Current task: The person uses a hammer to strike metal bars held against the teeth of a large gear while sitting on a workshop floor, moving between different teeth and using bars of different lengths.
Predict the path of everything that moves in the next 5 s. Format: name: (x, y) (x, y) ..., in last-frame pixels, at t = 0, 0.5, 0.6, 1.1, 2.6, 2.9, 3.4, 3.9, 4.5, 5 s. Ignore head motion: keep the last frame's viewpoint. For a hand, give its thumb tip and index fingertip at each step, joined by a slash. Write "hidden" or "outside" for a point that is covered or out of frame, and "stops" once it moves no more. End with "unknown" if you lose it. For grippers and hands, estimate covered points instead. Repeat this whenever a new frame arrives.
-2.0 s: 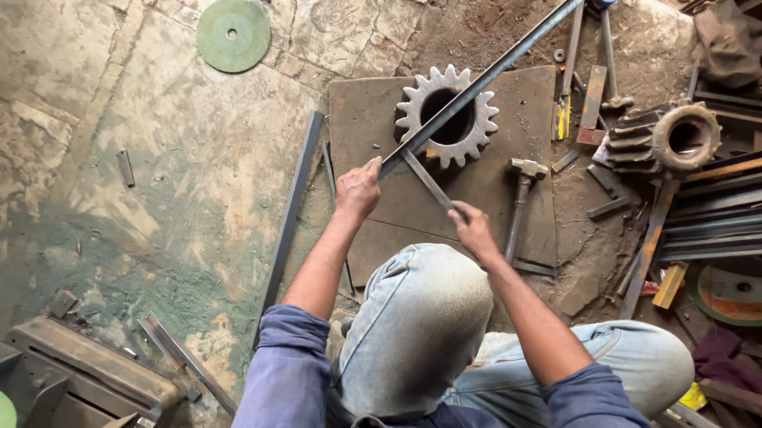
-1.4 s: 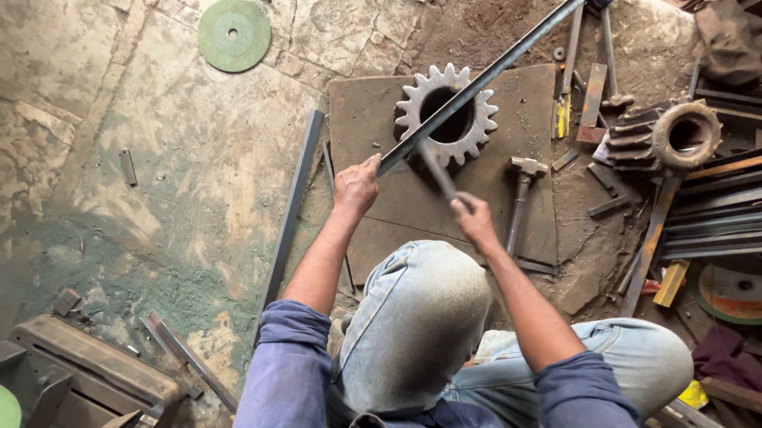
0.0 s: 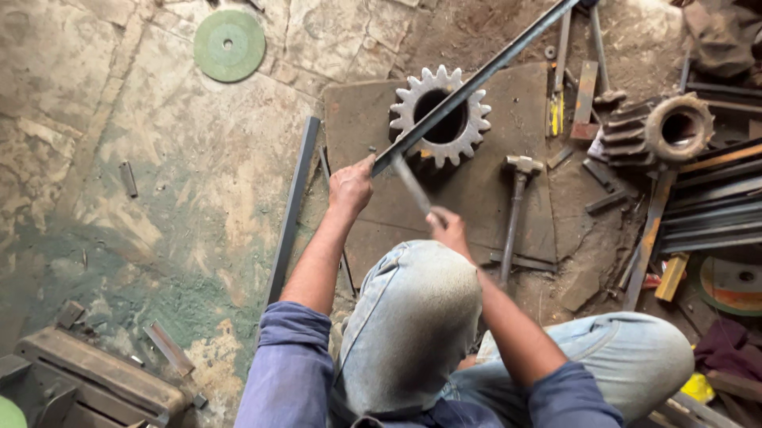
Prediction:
grey steel angle bar: (472, 86) (473, 84) (466, 87) (476, 76) (534, 39) (474, 85) (397, 178) (396, 196) (252, 171) (264, 191)
flat metal file: (419, 196) (419, 217) (437, 224) (452, 229) (416, 210) stops
hammer: (516, 210) (516, 210) (516, 210) (516, 210) (515, 211) (527, 190) outside (509, 114) (494, 172) (488, 176)
left hand: (365, 174)/(375, 156) (371, 175)/(372, 167) (378, 176)/(380, 174) (450, 173)/(437, 173) (521, 71)/(556, 107) (456, 147)/(451, 156) (356, 261)/(345, 260) (352, 283)/(349, 281) (256, 253)/(228, 240) (292, 269)/(273, 258)
right hand: (432, 218)/(432, 210) (439, 236)/(437, 228) (450, 241)/(452, 229) (468, 245)/(465, 229) (496, 225)/(498, 238) (503, 222)/(501, 237) outside/(703, 143) (508, 167)/(509, 176) (495, 208)/(503, 223) (490, 210)/(505, 210)

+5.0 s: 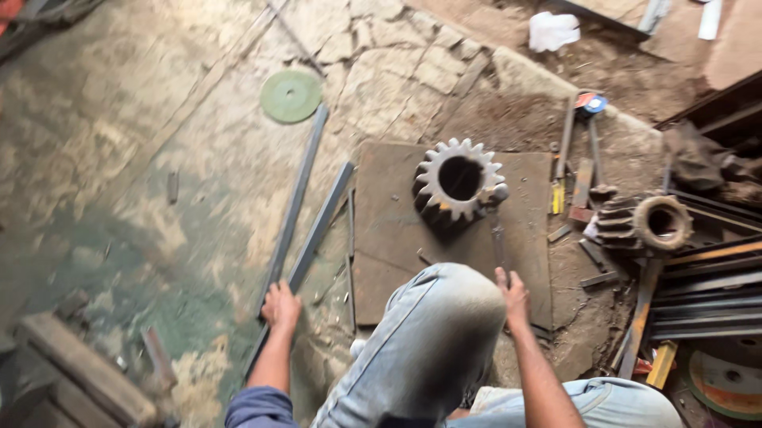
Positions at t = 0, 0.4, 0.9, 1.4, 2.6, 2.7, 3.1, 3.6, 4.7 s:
grey steel angle bar: (301, 264) (313, 248) (342, 242) (454, 177) (514, 163) (518, 158) (521, 151) (525, 137) (492, 155)
hammer: (498, 238) (501, 243) (501, 244) (504, 244) (505, 257) (507, 254) (504, 254) (496, 262) (499, 250)
left hand: (300, 295)/(285, 281) (303, 290)/(289, 280) (331, 288)/(322, 286) (432, 228)/(431, 226) (514, 184)/(532, 194) (518, 182)/(539, 194) (516, 181)/(542, 186) (520, 166)/(547, 178) (489, 176)/(501, 178)
right hand: (498, 267)/(510, 271) (498, 269)/(504, 277) (499, 270)/(502, 278) (504, 270)/(509, 279) (489, 278)/(501, 277) (490, 279)/(500, 278) (487, 280)/(496, 280) (480, 283)/(487, 285) (488, 283)/(493, 282)

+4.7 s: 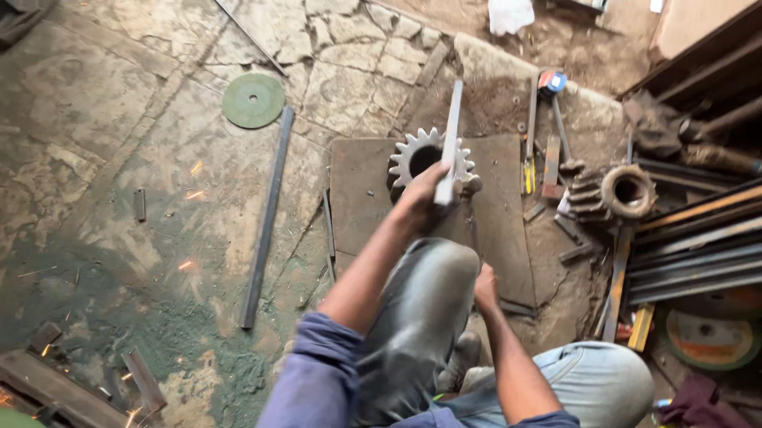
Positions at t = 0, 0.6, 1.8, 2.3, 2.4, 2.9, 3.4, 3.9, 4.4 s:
grey steel angle bar: (451, 140) (438, 163) (428, 170) (418, 147) (441, 106) (452, 117) (414, 155) (457, 119) (458, 97)
hammer: (473, 232) (651, 249) (715, 85) (476, 208) (474, 204) (471, 217) (469, 213) (466, 227) (463, 225)
left hand: (449, 161)/(462, 161) (414, 217)/(394, 214) (388, 216)/(378, 207) (385, 209)/(371, 209) (391, 191)/(380, 193) (429, 161)/(428, 148) (408, 199)/(403, 196) (457, 146)/(485, 144) (457, 118)/(489, 112)
right hand: (465, 265)/(471, 263) (595, 288)/(551, 267) (670, 121)/(621, 105) (486, 229)/(491, 241) (483, 233)/(491, 243) (475, 255)/(479, 255) (476, 258)/(479, 257) (471, 265)/(476, 265) (471, 270)/(473, 271)

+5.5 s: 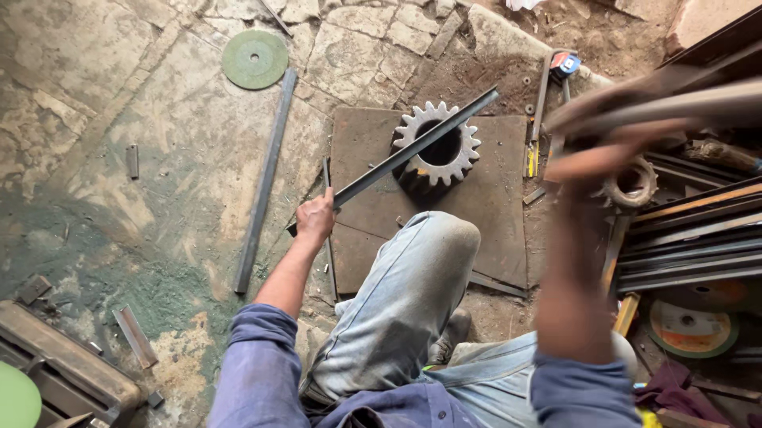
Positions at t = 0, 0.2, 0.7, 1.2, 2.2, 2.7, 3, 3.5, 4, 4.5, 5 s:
grey steel angle bar: (395, 160) (401, 152) (433, 141) (491, 96) (470, 101) (453, 110) (450, 105) (410, 157) (392, 160) (454, 102) (468, 96)
hammer: (702, 107) (464, 160) (457, 195) hidden hidden (706, 141) (464, 163) (622, 62) (505, 169) (469, 203) (466, 204)
left hand: (335, 210)/(329, 195) (331, 211)/(330, 196) (421, 171)/(432, 180) (493, 124)/(525, 122) (452, 121)/(491, 146) (418, 180)/(415, 197) (417, 180)/(412, 195) (368, 239)/(362, 254) (357, 252)/(352, 245) (453, 126)/(469, 144) (462, 103)/(487, 121)
right hand: (610, 136)/(579, 122) (465, 192)/(471, 200) (465, 247)/(469, 250) (463, 252)/(463, 257) (468, 240)/(462, 240) (653, 174)/(598, 156) (466, 196)/(473, 213) (560, 129)/(535, 137) (496, 210)/(492, 231) (472, 245)/(476, 248) (468, 246)/(472, 247)

